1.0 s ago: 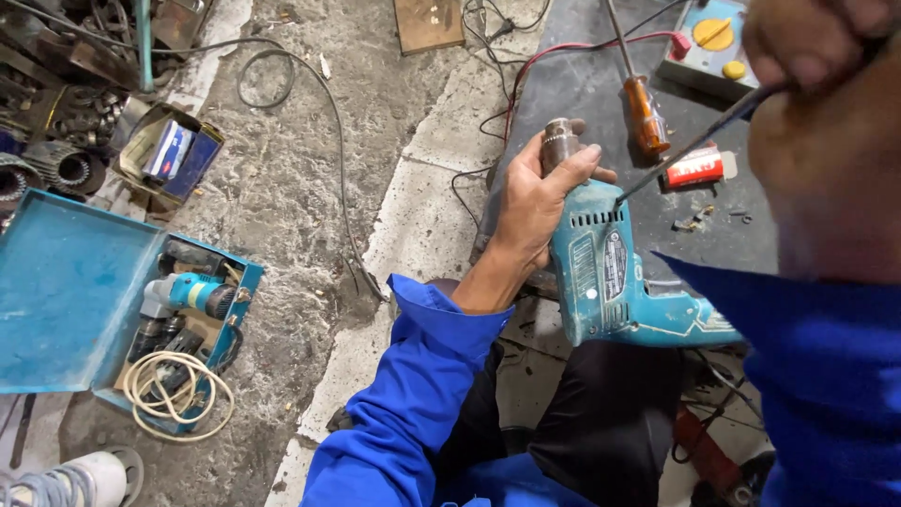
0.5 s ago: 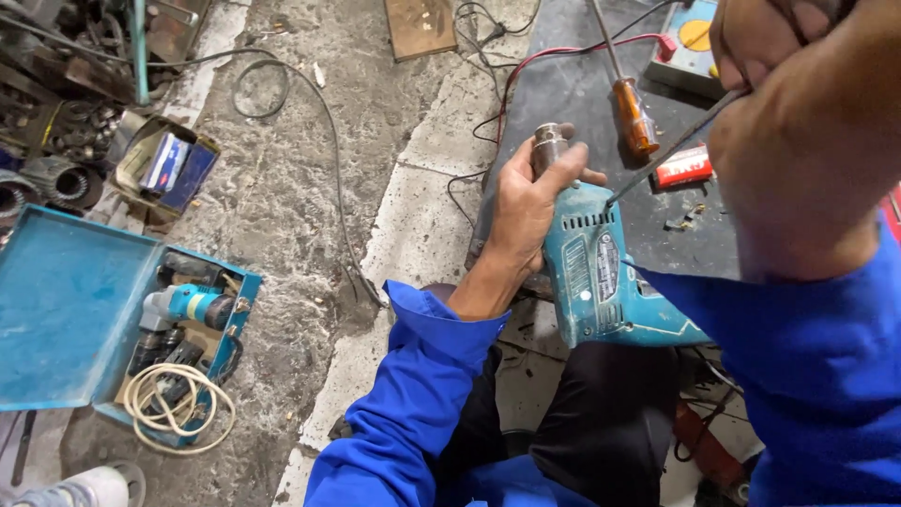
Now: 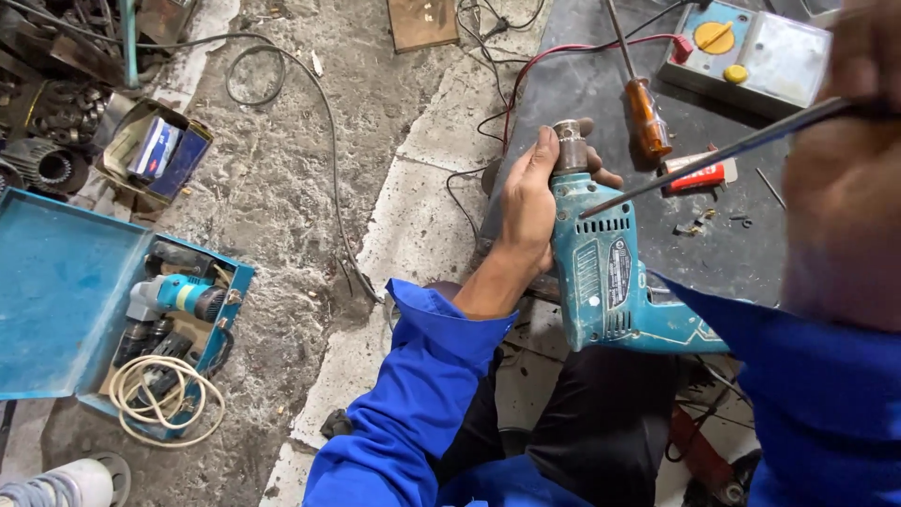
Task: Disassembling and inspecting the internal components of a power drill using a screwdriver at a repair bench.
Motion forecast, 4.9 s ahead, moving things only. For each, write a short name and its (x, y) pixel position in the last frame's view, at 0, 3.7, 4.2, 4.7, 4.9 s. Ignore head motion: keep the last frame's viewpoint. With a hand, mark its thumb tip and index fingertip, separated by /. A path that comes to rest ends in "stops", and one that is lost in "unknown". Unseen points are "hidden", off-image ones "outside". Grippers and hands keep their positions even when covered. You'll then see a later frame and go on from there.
teal corded power drill: (602, 270) (593, 190) stops
long screwdriver with blue and clear handle: (788, 127) hidden (900, 233) (835, 208) outside
left hand: (549, 131)/(591, 130) (683, 314)/(679, 248) (672, 315)/(673, 248) (679, 316)/(663, 250) (685, 321)/(659, 256)

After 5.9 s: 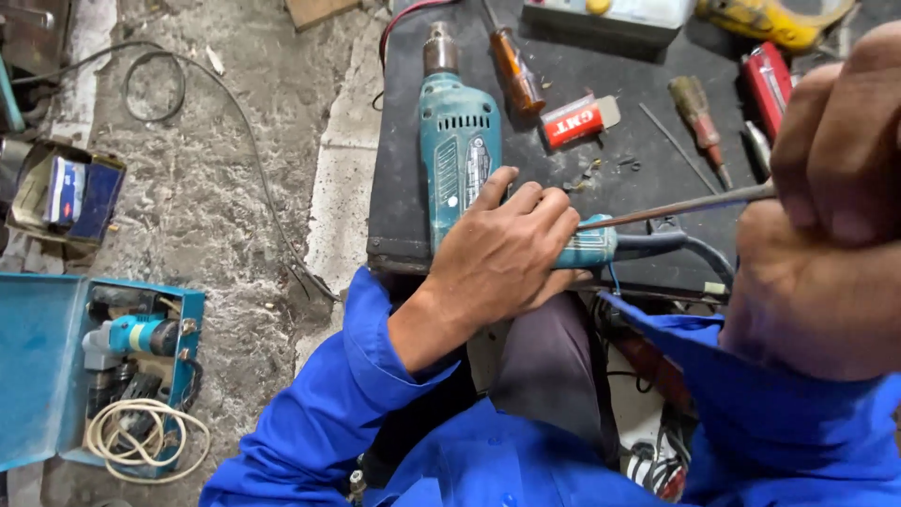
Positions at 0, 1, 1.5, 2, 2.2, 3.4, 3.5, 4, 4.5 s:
long screwdriver with blue and clear handle: (753, 193) (731, 182) (628, 156) (631, 185) (638, 190) (534, 179) (494, 196) (498, 173) (476, 202)
left hand: (589, 277)/(554, 227) (539, 275)/(495, 213) (501, 289)/(520, 173) (499, 281)/(512, 175) (499, 279)/(514, 174) (495, 266)/(514, 180) (491, 264)/(512, 183) (493, 264)/(510, 186) (482, 264)/(511, 187)
right hand: (753, 332)/(833, 263) (747, 298)/(775, 189) (739, 73)/(658, 64) (701, 215)/(779, 200) (599, 226)/(705, 216) (590, 175)/(655, 180) (528, 203)/(628, 191) (472, 245)/(604, 227) (501, 122)/(630, 138)

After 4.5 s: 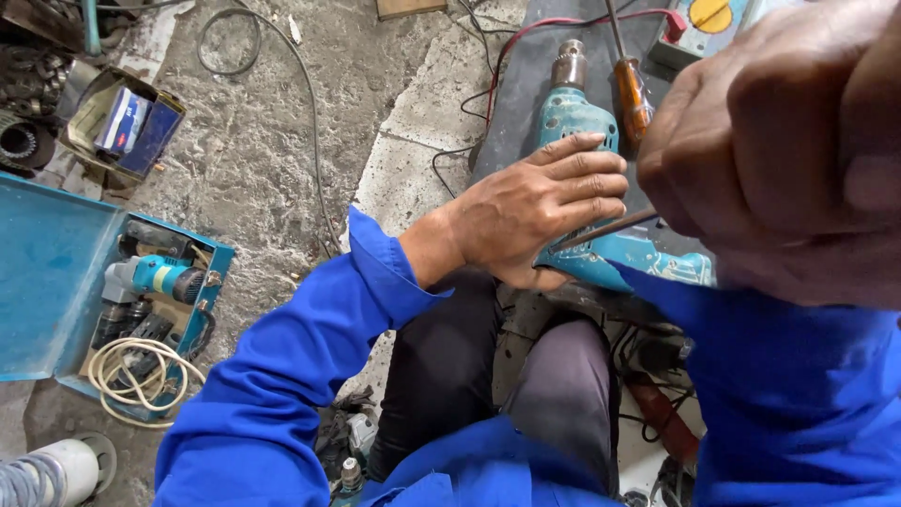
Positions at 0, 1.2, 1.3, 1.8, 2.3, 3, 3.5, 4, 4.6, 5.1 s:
teal corded power drill: (577, 183) (588, 200) (584, 196) (573, 190) (560, 224) (492, 331) (517, 379) (536, 382) (530, 379) (534, 393)
long screwdriver with blue and clear handle: (648, 215) outside (857, 224) (828, 240) stops
left hand: (573, 278)/(623, 209) (594, 190)/(588, 106) (605, 165)/(560, 73) (624, 172)/(537, 76) (597, 214)/(561, 133) (390, 296)/(491, 255) (470, 383)/(516, 284) (463, 343)/(541, 289) (500, 357)/(549, 300) (522, 364)/(564, 324)
right hand: (852, 143)/outside outside (852, 264)/(857, 272) (738, 303)/(761, 278) (761, 336)/(821, 301) (655, 491)/(695, 504) (582, 465)/(629, 427) (595, 416)/(599, 384) (554, 440)/(571, 387) (554, 426)/(565, 406)

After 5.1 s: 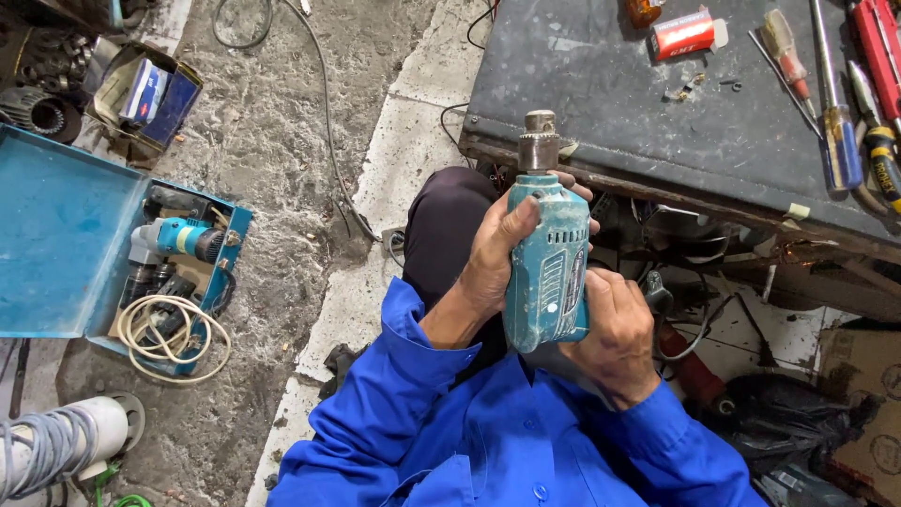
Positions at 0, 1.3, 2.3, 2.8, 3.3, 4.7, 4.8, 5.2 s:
teal corded power drill: (546, 261) (536, 264) (488, 247) (500, 238) (497, 236) (505, 225) (523, 213) (571, 193)
left hand: (533, 203)/(573, 179) (491, 205)/(559, 186) (450, 215)/(507, 197) (457, 180)/(514, 170) (443, 166)/(513, 168) (469, 159)/(514, 124) (498, 151)/(524, 116) (640, 194)/(533, 121)
right hand: (567, 298)/(577, 276) (564, 304)/(568, 280) (559, 321)/(550, 284) (571, 280)/(564, 247) (566, 275)/(562, 255) (542, 274)/(556, 225) (541, 272)/(564, 223) (556, 258)/(621, 201)

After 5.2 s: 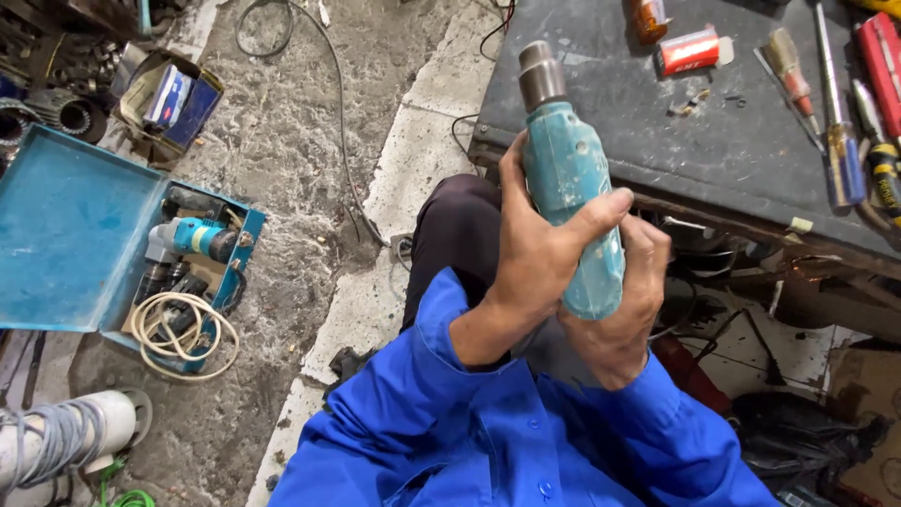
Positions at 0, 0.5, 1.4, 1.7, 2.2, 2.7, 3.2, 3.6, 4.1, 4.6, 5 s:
teal corded power drill: (574, 200) (596, 225) (608, 220) (605, 211) (596, 201) (601, 199) (600, 201) (595, 200) (589, 202) (589, 211) (576, 231)
left hand: (638, 200)/(540, 131) (562, 172)/(546, 152) (585, 138)/(569, 140) (570, 133)/(547, 137) (535, 132)/(508, 141) (512, 137)/(494, 145) (496, 144)/(520, 126) (498, 140)/(527, 131) (502, 151)/(523, 144) (486, 157)/(506, 139) (468, 158)/(536, 138)
right hand: (559, 263)/(623, 209) (567, 273)/(615, 225) (591, 286)/(579, 259) (593, 270)/(584, 244) (601, 253)/(586, 219) (615, 250)/(596, 213) (602, 262)/(589, 213) (587, 258)/(590, 206) (562, 239)/(656, 179) (572, 268)/(604, 206) (546, 294)/(573, 256)

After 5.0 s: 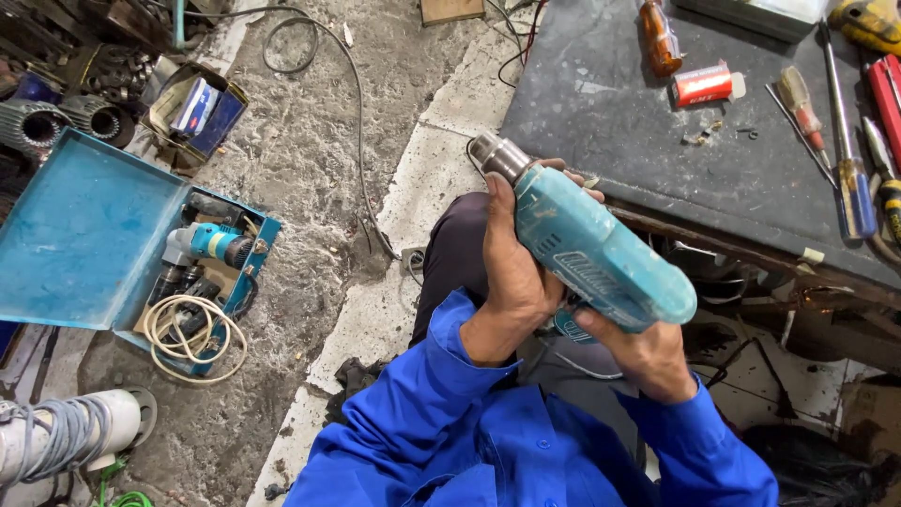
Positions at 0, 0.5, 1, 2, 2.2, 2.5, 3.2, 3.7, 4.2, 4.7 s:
teal corded power drill: (594, 251) (570, 268) (569, 264) (565, 271) (560, 274) (563, 271) (549, 278) stops
left hand: (493, 177)/(559, 160) (478, 183)/(555, 187) (469, 183)/(549, 185) (500, 215)/(564, 199) (510, 214)/(559, 203) (516, 215)/(558, 202) (461, 188)/(545, 207) (472, 189)/(553, 212) stops
right hand: (562, 311)/(590, 275) (557, 328)/(607, 258) (556, 322)/(604, 255) (551, 329)/(603, 262) (549, 330)/(600, 263) (549, 327)/(601, 265) (543, 370)/(580, 246) (540, 374)/(578, 244) (534, 364)/(577, 244) (539, 333)/(585, 259)

